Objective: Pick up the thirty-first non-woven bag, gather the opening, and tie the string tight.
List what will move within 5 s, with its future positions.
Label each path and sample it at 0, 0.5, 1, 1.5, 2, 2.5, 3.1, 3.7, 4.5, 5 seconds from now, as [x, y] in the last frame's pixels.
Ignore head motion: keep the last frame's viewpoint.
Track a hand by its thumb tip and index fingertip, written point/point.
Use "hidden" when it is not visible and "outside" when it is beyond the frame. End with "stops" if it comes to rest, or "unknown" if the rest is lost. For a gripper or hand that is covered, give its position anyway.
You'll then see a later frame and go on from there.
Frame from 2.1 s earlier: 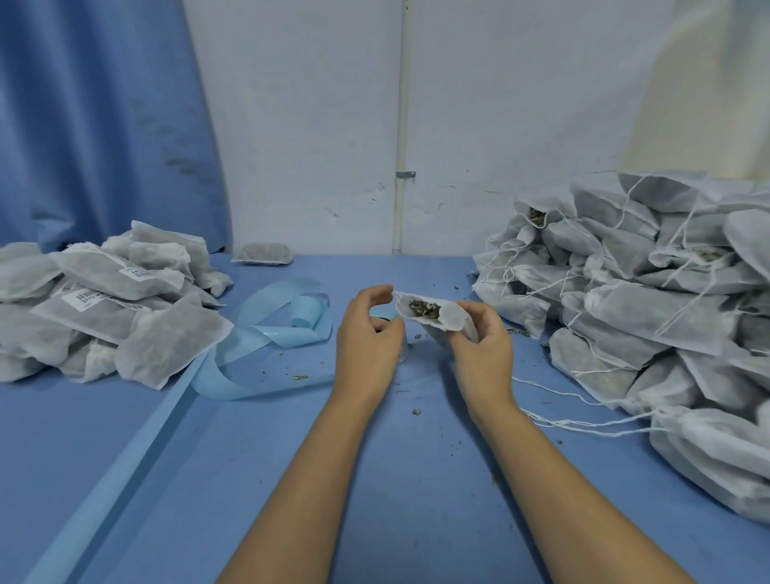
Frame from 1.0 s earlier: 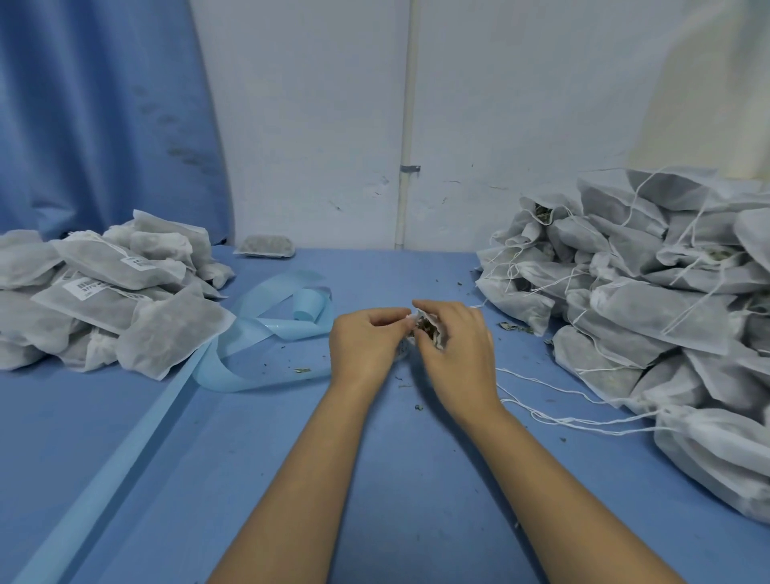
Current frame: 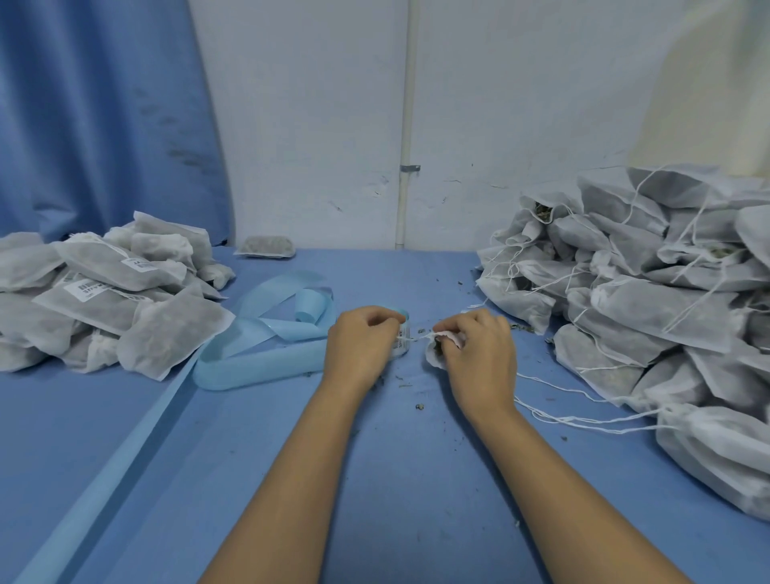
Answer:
white non-woven drawstring herb bag: [440, 347] [439, 342] [434, 339] [443, 337] [464, 324] [419, 301] [427, 303] [431, 316] [437, 336] [439, 344]
left hand: [391, 322]/[411, 318] [416, 328]/[420, 334] [406, 321]/[419, 333] [353, 302]/[359, 312] [363, 297]/[367, 271] [424, 339]/[439, 350] [429, 355]/[447, 337] [421, 338]/[418, 349] [412, 312]/[424, 322] [423, 310]/[420, 321]
right hand: [450, 335]/[431, 330] [439, 333]/[427, 325] [425, 336]/[420, 319] [427, 329]/[424, 332] [426, 331]/[418, 329] [443, 336]/[442, 303] [433, 338]/[426, 338] [464, 324]/[459, 337] [445, 332]/[425, 316] [430, 340]/[407, 352]

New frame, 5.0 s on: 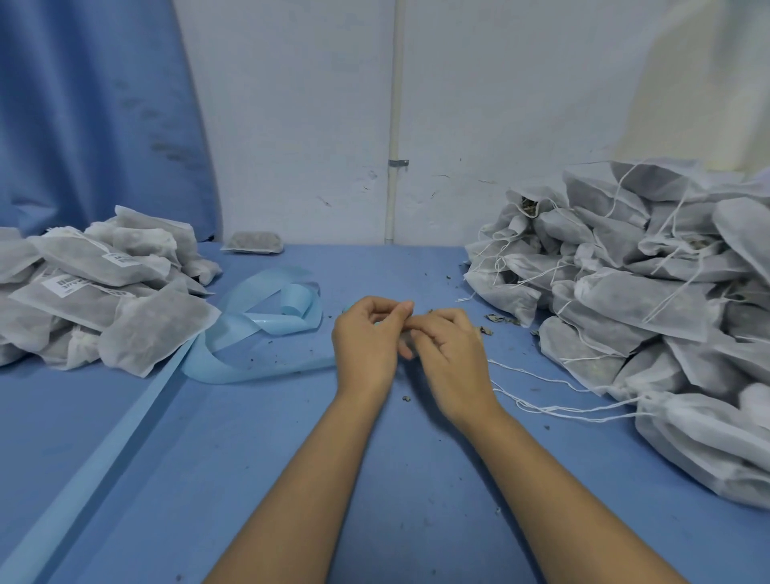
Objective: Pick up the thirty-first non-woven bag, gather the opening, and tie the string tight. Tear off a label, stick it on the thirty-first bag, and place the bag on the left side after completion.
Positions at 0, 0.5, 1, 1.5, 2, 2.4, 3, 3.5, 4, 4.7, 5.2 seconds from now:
white non-woven drawstring herb bag: [424, 336] [425, 343] [422, 336] [425, 338] [393, 276] [385, 288] [369, 305] [372, 367] [373, 366] [364, 342] [359, 327]
label roll with blue backing strip: [360, 323] [360, 323] [360, 323] [360, 323] [360, 323] [360, 323] [366, 316] [369, 312] [367, 317] [379, 319] hidden
white barcode label: hidden hidden hidden hidden hidden hidden hidden hidden hidden [407, 313] [371, 343]
left hand: [408, 302]/[405, 314] [407, 307]/[418, 309] [399, 314]/[412, 323] [404, 354]/[428, 313] [370, 278]/[368, 246] [354, 274]/[358, 256] [370, 288]/[358, 283] [358, 343]/[355, 356] [363, 344]/[365, 361] [357, 326]/[352, 338] [362, 324]/[361, 303]
right hand: [415, 332]/[392, 344] [431, 323]/[408, 319] [447, 306]/[435, 297] [441, 289]/[449, 273] [424, 283]/[438, 261] [408, 296]/[426, 274] [421, 322]/[429, 304] [388, 341]/[405, 309] [387, 339]/[397, 320] [408, 317]/[414, 319] [382, 332]/[378, 295]

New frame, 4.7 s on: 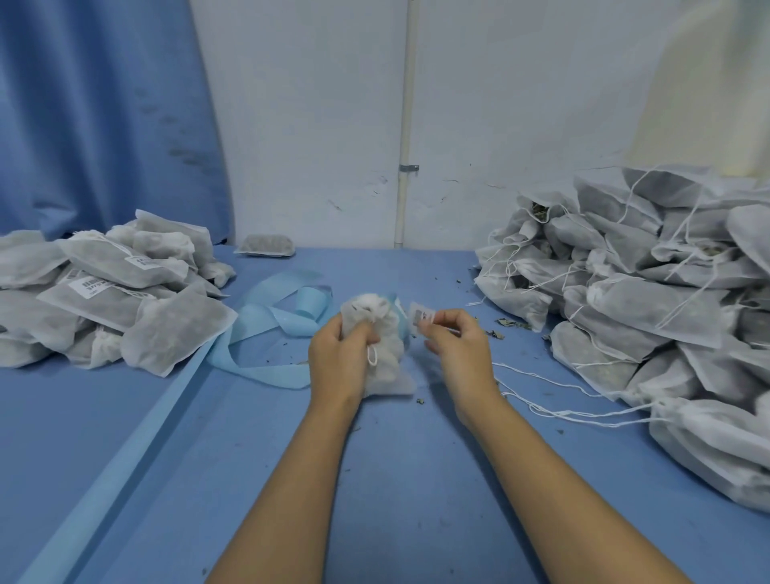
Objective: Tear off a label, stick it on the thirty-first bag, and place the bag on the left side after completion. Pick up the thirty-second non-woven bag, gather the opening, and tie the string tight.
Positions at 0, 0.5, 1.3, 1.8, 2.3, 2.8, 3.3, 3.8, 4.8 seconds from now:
white non-woven drawstring herb bag: [378, 344] [373, 331] [387, 316] [395, 309] [319, 286] [241, 284] stops
white non-woven drawstring herb bag: [516, 300] [516, 300] [516, 300] [516, 300] [516, 300] [516, 300] [516, 300] [510, 292] [401, 293]
white barcode label: [421, 317] [386, 346] [387, 336] [393, 309] [319, 287] [232, 289] hidden hidden hidden
left hand: [371, 330]/[368, 341] [377, 327]/[376, 307] [388, 295]/[390, 298] [373, 298]/[381, 329] [301, 288]/[307, 305] [231, 294]/[233, 284] [305, 269]/[315, 246] [398, 293]/[421, 277] [410, 297]/[396, 294]
right hand: [422, 321]/[428, 322] [396, 335]/[393, 299] [376, 326]/[390, 321] [405, 298]/[393, 306] [341, 295]/[333, 300] [230, 308]/[211, 302] [331, 268]/[315, 274] [489, 325]/[501, 317] [439, 288]/[434, 286]

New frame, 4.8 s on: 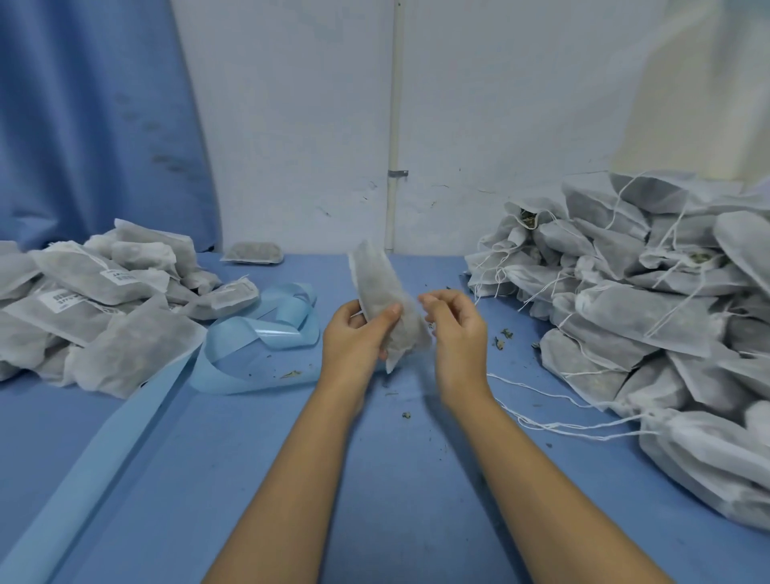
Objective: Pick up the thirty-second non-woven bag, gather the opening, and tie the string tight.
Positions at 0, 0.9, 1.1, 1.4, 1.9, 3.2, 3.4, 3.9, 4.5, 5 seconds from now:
white non-woven drawstring herb bag: [387, 303] [430, 321] [430, 322] [421, 331] [431, 339] [426, 286] [427, 294] [426, 305] [422, 299] [429, 327]
left hand: [395, 308]/[381, 305] [383, 288]/[393, 274] [387, 290]/[399, 283] [395, 288]/[407, 286] [337, 277]/[345, 279] [409, 316]/[423, 306] [410, 329]/[422, 315] [416, 327]/[423, 332] [421, 308]/[432, 289] [395, 305]/[408, 314]
right hand: [425, 299]/[419, 297] [400, 317]/[435, 285] [402, 297]/[443, 234] [412, 291]/[404, 279] [433, 296]/[427, 298] [418, 305]/[409, 317] [415, 316]/[411, 319] [448, 315]/[437, 315] [443, 313]/[431, 299] [431, 318]/[403, 287]

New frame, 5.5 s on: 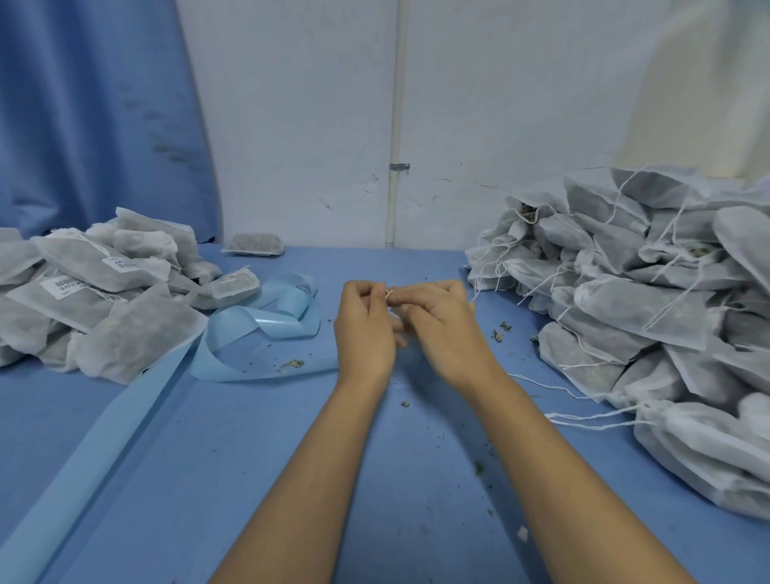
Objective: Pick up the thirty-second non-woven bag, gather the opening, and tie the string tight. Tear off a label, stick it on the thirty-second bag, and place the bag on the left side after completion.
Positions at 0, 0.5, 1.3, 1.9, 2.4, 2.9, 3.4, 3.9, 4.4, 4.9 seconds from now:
white non-woven drawstring herb bag: [409, 325] [416, 335] [430, 342] [405, 311] [370, 302] [364, 291] [365, 285] [369, 297] [378, 340] [349, 358]
left hand: [375, 284]/[382, 292] [382, 299]/[394, 303] [402, 312]/[414, 296] [373, 288]/[383, 265] [338, 274]/[341, 277] [341, 268]/[354, 272] [380, 277]/[376, 282] [373, 286]/[367, 286] [375, 329]/[370, 335] [345, 348]/[327, 359]
right hand: [410, 303]/[378, 297] [419, 309]/[392, 314] [434, 271]/[418, 255] [421, 282]/[420, 268] [400, 286]/[399, 289] [384, 297]/[384, 299] [389, 299]/[395, 299] [382, 315]/[385, 309] [413, 336]/[414, 316] [387, 340]/[405, 316]

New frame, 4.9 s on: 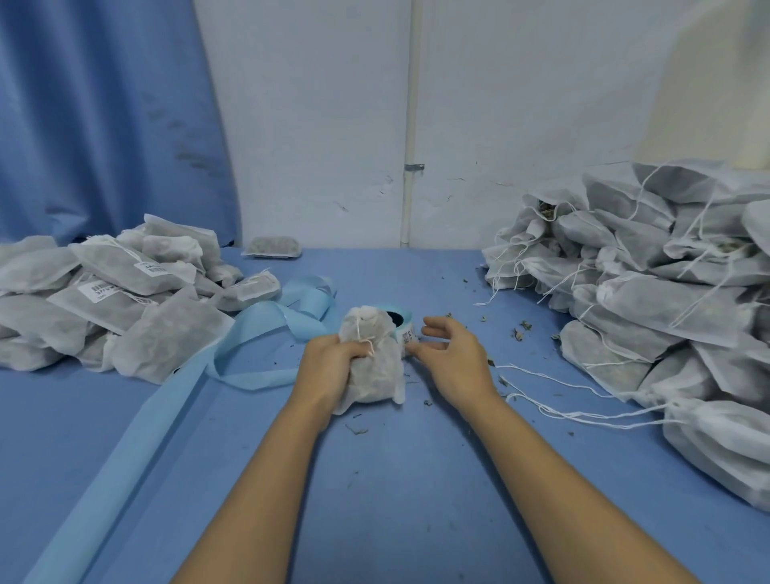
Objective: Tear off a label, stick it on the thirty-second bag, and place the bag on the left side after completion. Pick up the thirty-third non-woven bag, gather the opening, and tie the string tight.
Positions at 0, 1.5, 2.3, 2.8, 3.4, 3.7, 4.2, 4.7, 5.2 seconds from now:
white non-woven drawstring herb bag: [372, 358] [365, 316] [375, 316] [395, 295] [390, 297] [234, 219] [218, 281] stops
white barcode label: [409, 338] [394, 332] [386, 334] [395, 310] [394, 305] [356, 296] [292, 281] [226, 266] [226, 266]
left hand: [367, 348]/[351, 359] [373, 311]/[375, 308] [378, 302]/[380, 307] [385, 289]/[385, 329] [376, 291]/[384, 322] [302, 256]/[295, 250] [404, 277]/[424, 268] [429, 262]/[445, 254] [436, 292]/[448, 288]
right hand: [408, 340]/[425, 316] [397, 318]/[397, 287] [372, 320]/[396, 297] [396, 286]/[393, 307] [403, 293]/[383, 306] [407, 294]/[386, 308] [444, 313]/[436, 296] [481, 283]/[477, 277] [476, 285]/[469, 282]

